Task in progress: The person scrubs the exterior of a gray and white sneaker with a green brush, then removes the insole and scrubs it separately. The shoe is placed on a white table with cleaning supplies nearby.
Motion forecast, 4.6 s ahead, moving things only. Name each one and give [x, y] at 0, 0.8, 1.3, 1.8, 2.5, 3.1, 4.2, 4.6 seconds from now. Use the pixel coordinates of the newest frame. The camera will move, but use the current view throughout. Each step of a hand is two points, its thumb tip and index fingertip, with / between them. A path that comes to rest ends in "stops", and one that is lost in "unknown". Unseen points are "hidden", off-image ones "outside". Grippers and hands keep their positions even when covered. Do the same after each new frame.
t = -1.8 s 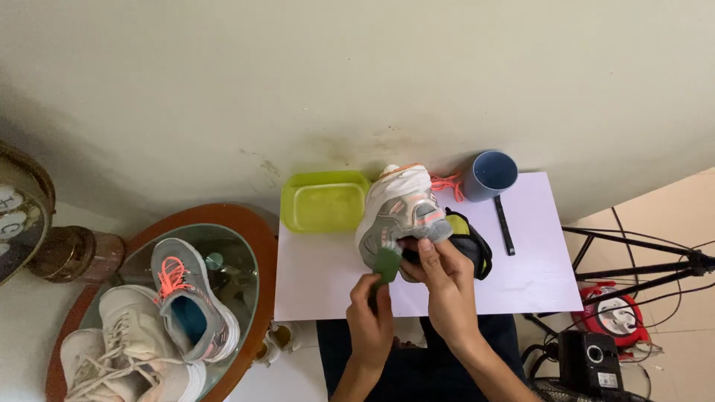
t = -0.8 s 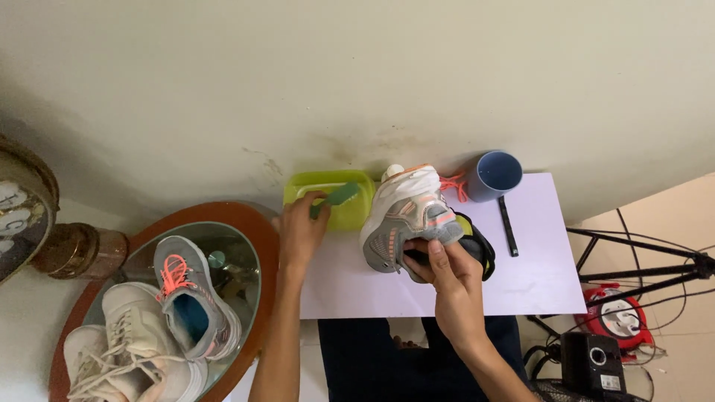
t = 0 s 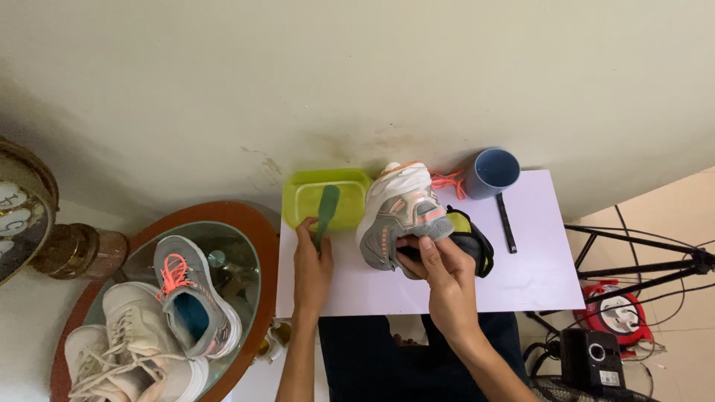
gray and white unlaced sneaker: [400, 216] [401, 213] [401, 210] [405, 210] [404, 214] [392, 239] [383, 224] [376, 220]
green scrub brush: [325, 214] [378, 268] [381, 286] [378, 254] [373, 249] [378, 228] [364, 249] [387, 230]
left hand: [324, 236]/[319, 220] [381, 287]/[370, 274] [386, 306]/[373, 293] [383, 273]/[369, 261] [376, 269]/[366, 257] [371, 250]/[372, 230] [343, 277]/[363, 250] [376, 251]/[388, 232]
right hand: [424, 240]/[404, 236] [424, 238]/[406, 237] [425, 237]/[405, 235] [423, 238]/[404, 234] [419, 246]/[398, 244] [407, 261]/[389, 260] [402, 264]/[381, 264] [403, 263]/[385, 265]

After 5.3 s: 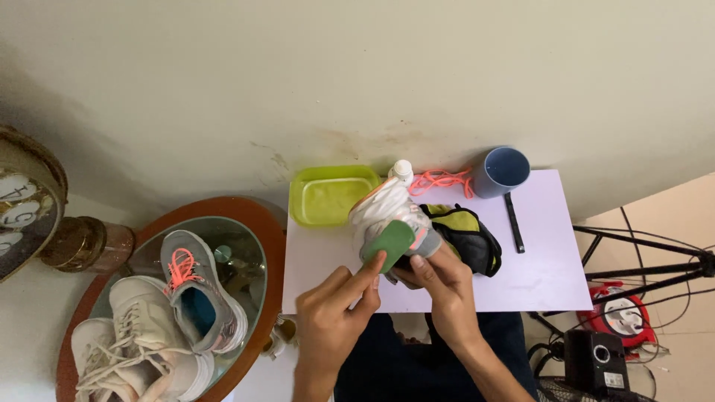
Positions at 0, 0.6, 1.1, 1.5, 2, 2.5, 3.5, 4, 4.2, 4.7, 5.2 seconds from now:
gray and white unlaced sneaker: [391, 219] [404, 220] [409, 217] [409, 218] [413, 212] [419, 211] [420, 226] [412, 248] [409, 254] [416, 253] [406, 255]
green scrub brush: [384, 250] [377, 259] [394, 274] [393, 253] [393, 280] [395, 271] [354, 269] [319, 224] [332, 207] [338, 195] [310, 204]
left hand: [371, 273]/[379, 253] [377, 277]/[373, 263] [388, 282]/[394, 276] [389, 264]/[390, 258] [391, 291]/[394, 286] [392, 286]/[394, 275] [355, 287]/[349, 267] [321, 239]/[313, 223] [330, 216]/[328, 198] [335, 203]/[332, 190] [306, 218]/[302, 199]
right hand: [414, 256]/[396, 244] [432, 250]/[416, 230] [441, 245]/[427, 226] [436, 248]/[420, 228] [443, 240]/[429, 220] [452, 233]/[434, 224] [476, 238]/[456, 219] [475, 240]/[458, 234] [469, 250]/[451, 238] [476, 252]/[457, 239] [464, 255]/[440, 244]

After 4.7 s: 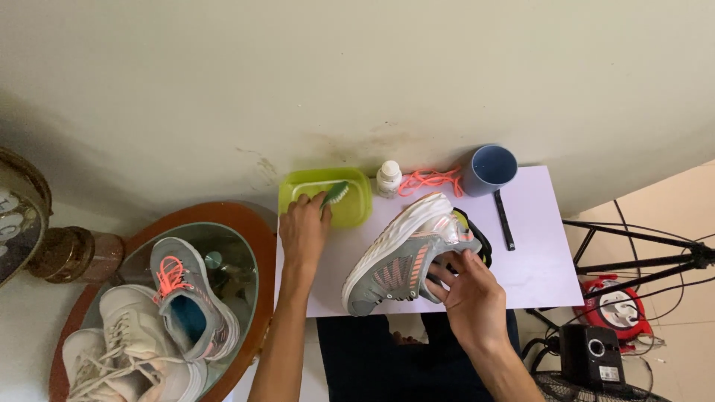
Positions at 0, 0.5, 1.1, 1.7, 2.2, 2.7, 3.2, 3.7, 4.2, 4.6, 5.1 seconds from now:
gray and white unlaced sneaker: [406, 255] [396, 258] [396, 258] [377, 274] [372, 271] [389, 301] [401, 280] [396, 266] [399, 270] [402, 259] [399, 252]
green scrub brush: [328, 198] [300, 208] stops
yellow-green and black cloth: [474, 233] [474, 233] [474, 233] [474, 233] [445, 236] [403, 240] [432, 230] [439, 229] [445, 231] [455, 232] [455, 232]
left hand: [326, 206]/[323, 192] [297, 222]/[292, 203] [301, 220]/[285, 202] [359, 266]/[364, 225] [355, 266]/[351, 222] [391, 284]/[368, 229] [389, 305]/[378, 234] [370, 308]/[352, 235] [379, 312]/[353, 248] [381, 314]/[352, 228] [304, 223]/[295, 201]
right hand: [465, 253]/[446, 240] [453, 256]/[429, 246] [455, 252]/[432, 244] [453, 228]/[434, 236] [459, 247]/[454, 216] [418, 256]/[422, 227] [418, 225]/[400, 225] [440, 215]/[426, 207] [440, 228]/[450, 203] [443, 243]/[434, 252] [439, 238]/[427, 248]

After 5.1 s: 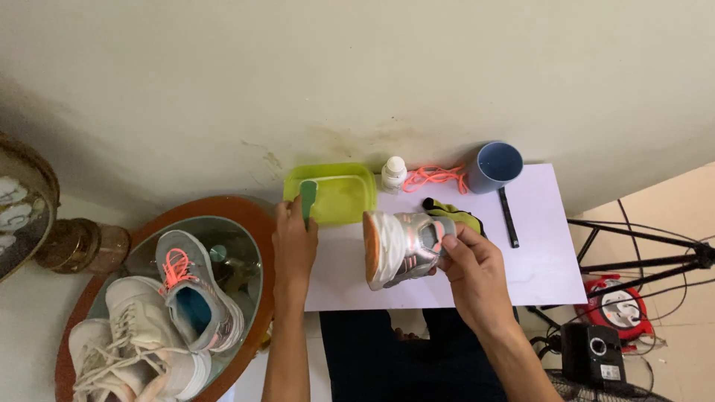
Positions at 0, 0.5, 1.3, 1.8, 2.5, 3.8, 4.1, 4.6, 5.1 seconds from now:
gray and white unlaced sneaker: [407, 248] [408, 253] [404, 247] [379, 248] [392, 249] [395, 234] stops
green scrub brush: [307, 205] [312, 204] [318, 207] [359, 233] [391, 225] [344, 263] [388, 276] [375, 276] [355, 276]
left hand: [310, 218]/[301, 197] [295, 220]/[290, 193] [307, 235]/[292, 207] [332, 276]/[335, 233] [368, 248]/[375, 222] [334, 248]/[323, 257] [382, 256]/[368, 263] [359, 258]/[353, 260] [336, 266]/[326, 262]
right hand: [447, 235]/[434, 244] [450, 240]/[437, 250] [442, 238]/[430, 250] [428, 241]/[401, 230] [408, 267]/[401, 235] [384, 260]/[390, 202] [379, 259]/[382, 210] [379, 266]/[387, 212] [385, 263]/[391, 208]

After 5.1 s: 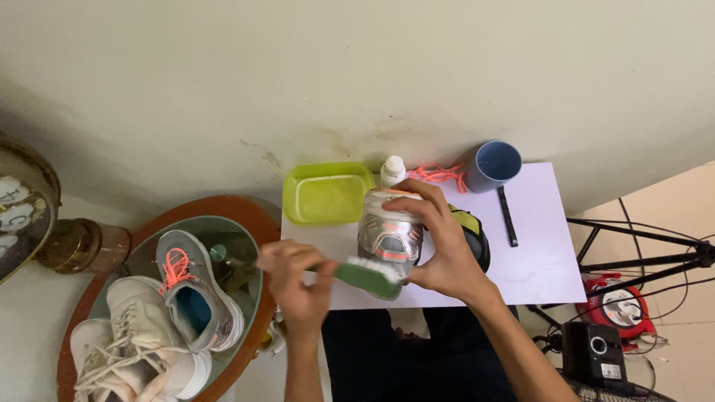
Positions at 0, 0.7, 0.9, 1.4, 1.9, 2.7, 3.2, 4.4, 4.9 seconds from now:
gray and white unlaced sneaker: [390, 236] [380, 234] [375, 234] [377, 228] [378, 226] [378, 227] [375, 232] [392, 238] [394, 235]
green scrub brush: [352, 275] [368, 280] [342, 263] [364, 265] [332, 248] [369, 263] [364, 272] [335, 251] [360, 273]
left hand: [333, 265]/[323, 262] [370, 256]/[342, 266] [337, 237]/[315, 255] [364, 245]/[339, 255] [332, 228]/[302, 241] [369, 243]/[344, 250] [362, 240]/[335, 257] [327, 237]/[323, 240] [347, 279]/[339, 263]
right hand: [382, 262]/[387, 207] [362, 260]/[375, 209] [358, 253]/[371, 204] [358, 264]/[377, 197] [378, 261]/[385, 194] [372, 251]/[382, 198] [360, 260]/[374, 204] [374, 264]/[397, 213] [388, 259]/[406, 205]

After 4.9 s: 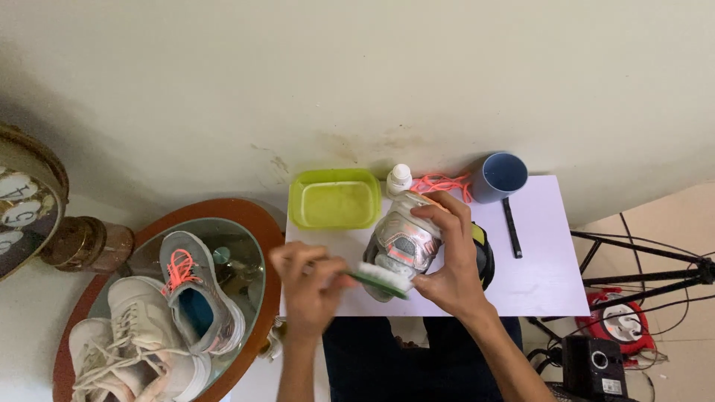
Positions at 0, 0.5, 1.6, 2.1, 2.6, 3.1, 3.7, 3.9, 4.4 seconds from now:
gray and white unlaced sneaker: [402, 241] [408, 242] [404, 264] [402, 252] [393, 236] [396, 235] [402, 234] [401, 235] [406, 243]
green scrub brush: [366, 278] [392, 294] [382, 304] [390, 306] [372, 273] [361, 270] [380, 277] [374, 274] [346, 267]
left hand: [354, 284]/[345, 268] [378, 302]/[372, 281] [361, 300]/[362, 277] [369, 307]/[367, 284] [369, 283]/[347, 270] [358, 280]/[340, 265] [375, 285]/[357, 270] [365, 280]/[350, 267] [330, 264]/[330, 260]
right hand: [396, 265]/[416, 212] [396, 271]/[420, 218] [402, 292]/[414, 242] [390, 279]/[411, 231] [373, 268]/[409, 209] [372, 274]/[411, 204] [378, 273]/[418, 208] [381, 273]/[417, 211] [399, 280]/[422, 223]

